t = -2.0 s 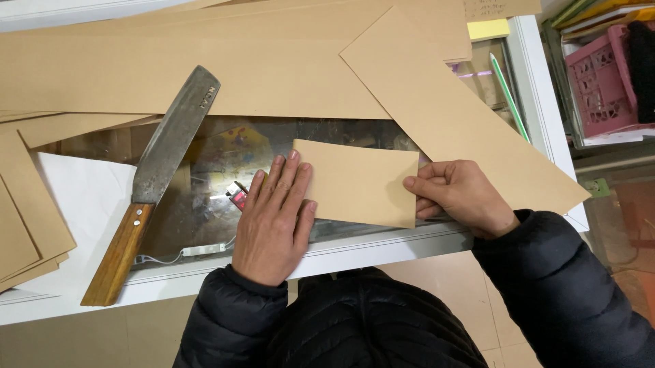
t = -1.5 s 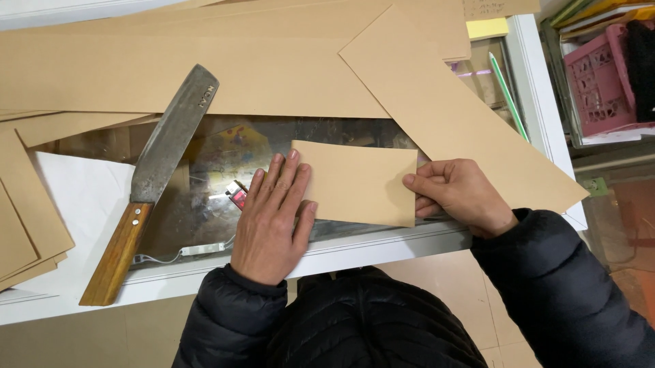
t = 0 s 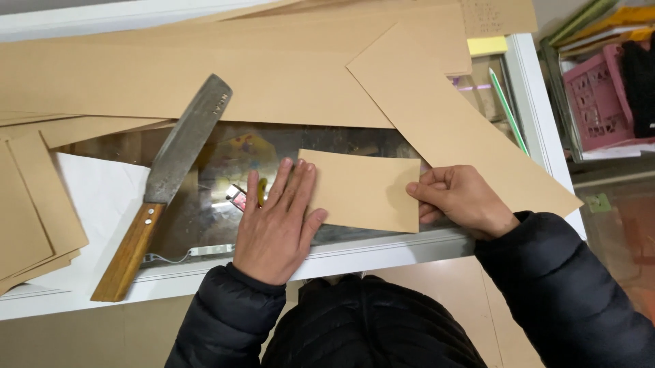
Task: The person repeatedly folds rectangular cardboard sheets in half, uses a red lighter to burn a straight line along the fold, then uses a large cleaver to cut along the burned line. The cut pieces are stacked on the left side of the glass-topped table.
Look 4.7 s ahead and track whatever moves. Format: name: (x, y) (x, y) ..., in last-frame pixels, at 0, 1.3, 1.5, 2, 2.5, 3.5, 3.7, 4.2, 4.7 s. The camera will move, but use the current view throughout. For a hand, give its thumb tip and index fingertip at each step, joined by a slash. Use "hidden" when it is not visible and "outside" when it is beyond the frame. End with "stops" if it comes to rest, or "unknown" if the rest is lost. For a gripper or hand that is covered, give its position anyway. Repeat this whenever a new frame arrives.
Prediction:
red lighter: (242, 200) (254, 195) (258, 196) (286, 187) (293, 138) (279, 208) (280, 220) (287, 158) (292, 151)
left hand: (324, 214)/(312, 167) (269, 200)/(229, 162) (267, 204)/(253, 195) (291, 193)/(294, 181) (291, 144)/(287, 140) (282, 217)/(280, 207) (278, 228)/(276, 223) (287, 165)/(286, 162) (292, 158)/(285, 152)
right hand: (407, 186)/(414, 197) (320, 236)/(316, 188) (317, 238)/(314, 187) (312, 239)/(311, 185) (311, 239)/(311, 185) (310, 236)/(312, 184) (312, 237)/(311, 184) (312, 237)/(310, 183) (313, 236)/(316, 180)

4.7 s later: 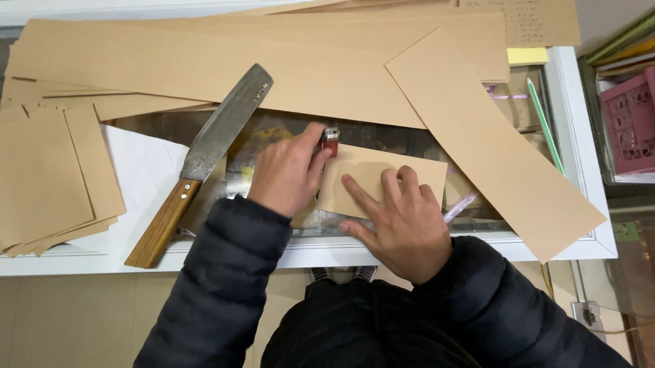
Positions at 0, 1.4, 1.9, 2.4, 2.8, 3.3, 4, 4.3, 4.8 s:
small folded brown cardboard sheet: (382, 184) (381, 186) (375, 209) (422, 176) (437, 169) (451, 163) stops
red lighter: (330, 143) (279, 207) stops
cleaver with wooden handle: (202, 162) (202, 162) (202, 162) (202, 163) (214, 156) (276, 176) stops
left hand: (326, 151)/(320, 145) (279, 188)/(253, 155) (326, 186)/(329, 183) (207, 199)/(171, 173) (215, 195)/(175, 163) (266, 205)/(239, 180) stops
right hand: (339, 228)/(347, 174) (418, 179)/(421, 172) (386, 222)/(387, 221) (425, 183)/(422, 192) (442, 178)/(432, 185) (467, 176)/(452, 178) (460, 174)/(448, 174) stops

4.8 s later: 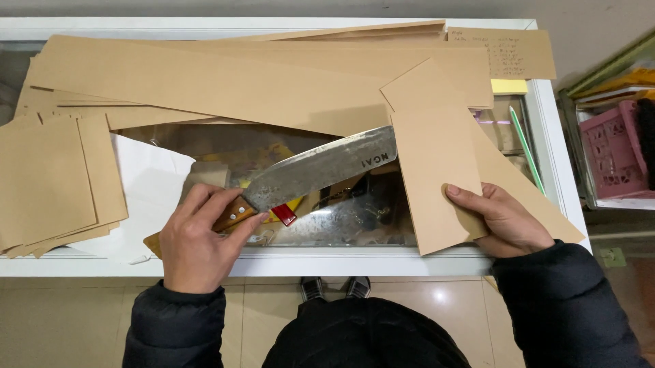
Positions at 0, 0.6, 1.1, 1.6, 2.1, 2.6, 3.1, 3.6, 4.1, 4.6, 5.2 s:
small folded brown cardboard sheet: (439, 179) (396, 190) (388, 194) (419, 192) (391, 199) (420, 198) (388, 206) (418, 206) (384, 213) (411, 212) (394, 222)
cleaver with wooden handle: (276, 185) (316, 183) (319, 178) (292, 187) (322, 184) (289, 192) (322, 188) (286, 193) (322, 188) (284, 195) (313, 191)
left hand: (264, 215)/(240, 191) (300, 212)/(283, 188) (307, 207)/(291, 181) (278, 217)/(256, 190) (311, 209)/(290, 186) (279, 220)/(255, 192) (317, 212)/(295, 188) (276, 219)/(254, 190) (315, 214)/(295, 189) (276, 221)/(254, 190) (300, 217)/(282, 189)
right hand: (449, 190)/(438, 192) (399, 201)/(408, 210) (389, 208)/(401, 219) (430, 205)/(429, 209) (406, 213)/(396, 216) (433, 210)/(430, 216) (401, 219)/(393, 225) (429, 217)/(421, 223) (401, 228)/(392, 232) (422, 225)/(448, 237) (410, 235)/(398, 235)

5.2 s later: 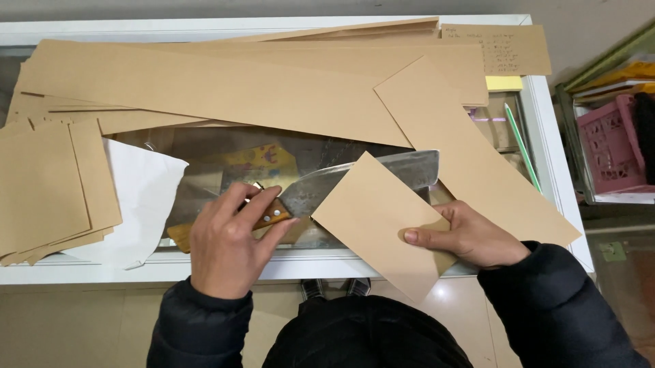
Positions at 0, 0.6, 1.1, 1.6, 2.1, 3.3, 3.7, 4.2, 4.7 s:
small folded brown cardboard sheet: (386, 225) (398, 188) (358, 181) (202, 183) (39, 196) (48, 194) stops
long brown cardboard sheet: (465, 159) (465, 159) (465, 159) (465, 159) (465, 159) (464, 164) (455, 205) (327, 207) (381, 196)
cleaver with wooden handle: (306, 194) (215, 181) (231, 183) stops
left hand: (293, 221)/(275, 193) (213, 217)/(188, 192) (286, 221)/(257, 178) (159, 214)/(157, 210) outside (303, 236)/(294, 211) (372, 236)/(377, 210) (255, 176)/(260, 173) (327, 212)/(347, 165)
right hand: (404, 237)/(393, 236) (418, 196)/(409, 206) (381, 190)/(369, 180) (379, 191)/(361, 191) (367, 178)/(350, 180) (466, 170)/(499, 132) (471, 184)/(455, 178) (439, 256)/(424, 253) (436, 199)/(433, 214)

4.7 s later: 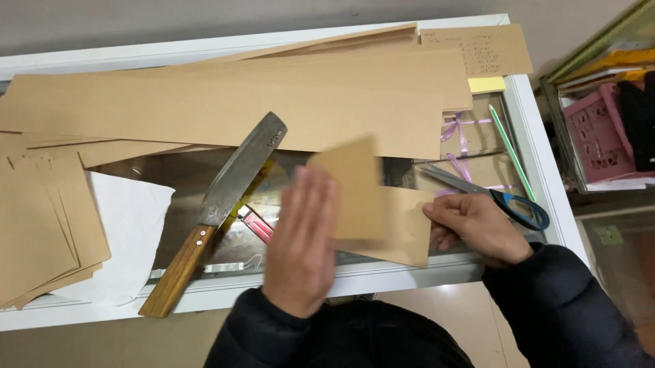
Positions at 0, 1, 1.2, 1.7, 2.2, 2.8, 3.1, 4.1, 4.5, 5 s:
red lighter: (257, 225) (257, 225) (257, 225) (257, 225) (257, 225) (257, 225) (257, 225) (254, 219) (281, 207) (294, 198)
left hand: (314, 233)/(329, 186) (360, 234)/(349, 190) (329, 230)/(325, 191) (324, 233)/(321, 193) (323, 231)/(323, 193) (324, 231)/(323, 194) (347, 239)/(338, 193) (289, 234)/(282, 227) (289, 226)/(266, 201) (298, 209)/(294, 191)
right hand: (425, 207)/(423, 222) (412, 203)/(427, 220) (411, 203)/(425, 221) (412, 204)/(429, 221) (413, 205)/(430, 222) (412, 204)/(430, 220) (436, 194)/(445, 204) (338, 230)/(337, 200) (337, 230)/(337, 202) (333, 234)/(333, 204)

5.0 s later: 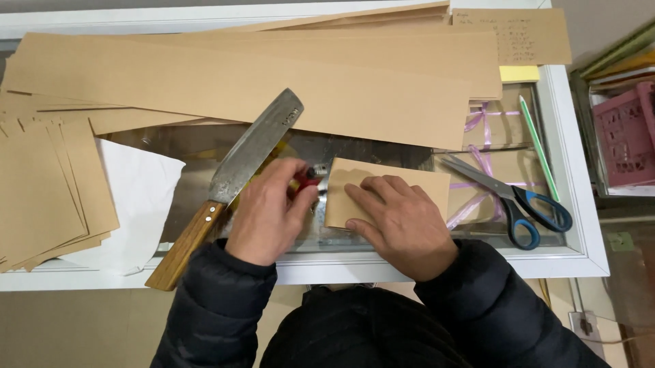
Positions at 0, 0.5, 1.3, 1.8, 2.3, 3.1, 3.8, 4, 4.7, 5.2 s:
long brown cardboard sheet: (388, 198) (388, 197) (389, 197) (389, 197) (387, 198) (386, 198) (390, 200) (387, 189) (419, 193) (435, 189)
red lighter: (308, 181) (330, 164) (328, 180) (319, 226) (330, 160) (320, 227) (296, 215) stops
left hand: (312, 193)/(309, 174) (325, 178)/(331, 166) (326, 191)/(328, 174) (314, 235)/(322, 223) (326, 171)/(327, 155) (315, 236)/(321, 219) (298, 223)/(279, 189) (314, 213)/(282, 174) (254, 203)/(226, 176) (226, 217)/(194, 188)
right hand: (347, 221)/(348, 190) (342, 224)/(342, 193) (341, 223)/(342, 195) (344, 223)/(345, 196) (348, 224)/(348, 194) (366, 217)/(366, 186) (414, 192)/(423, 179) (417, 195)/(420, 187) (415, 208)/(418, 215) (437, 193)/(429, 204)

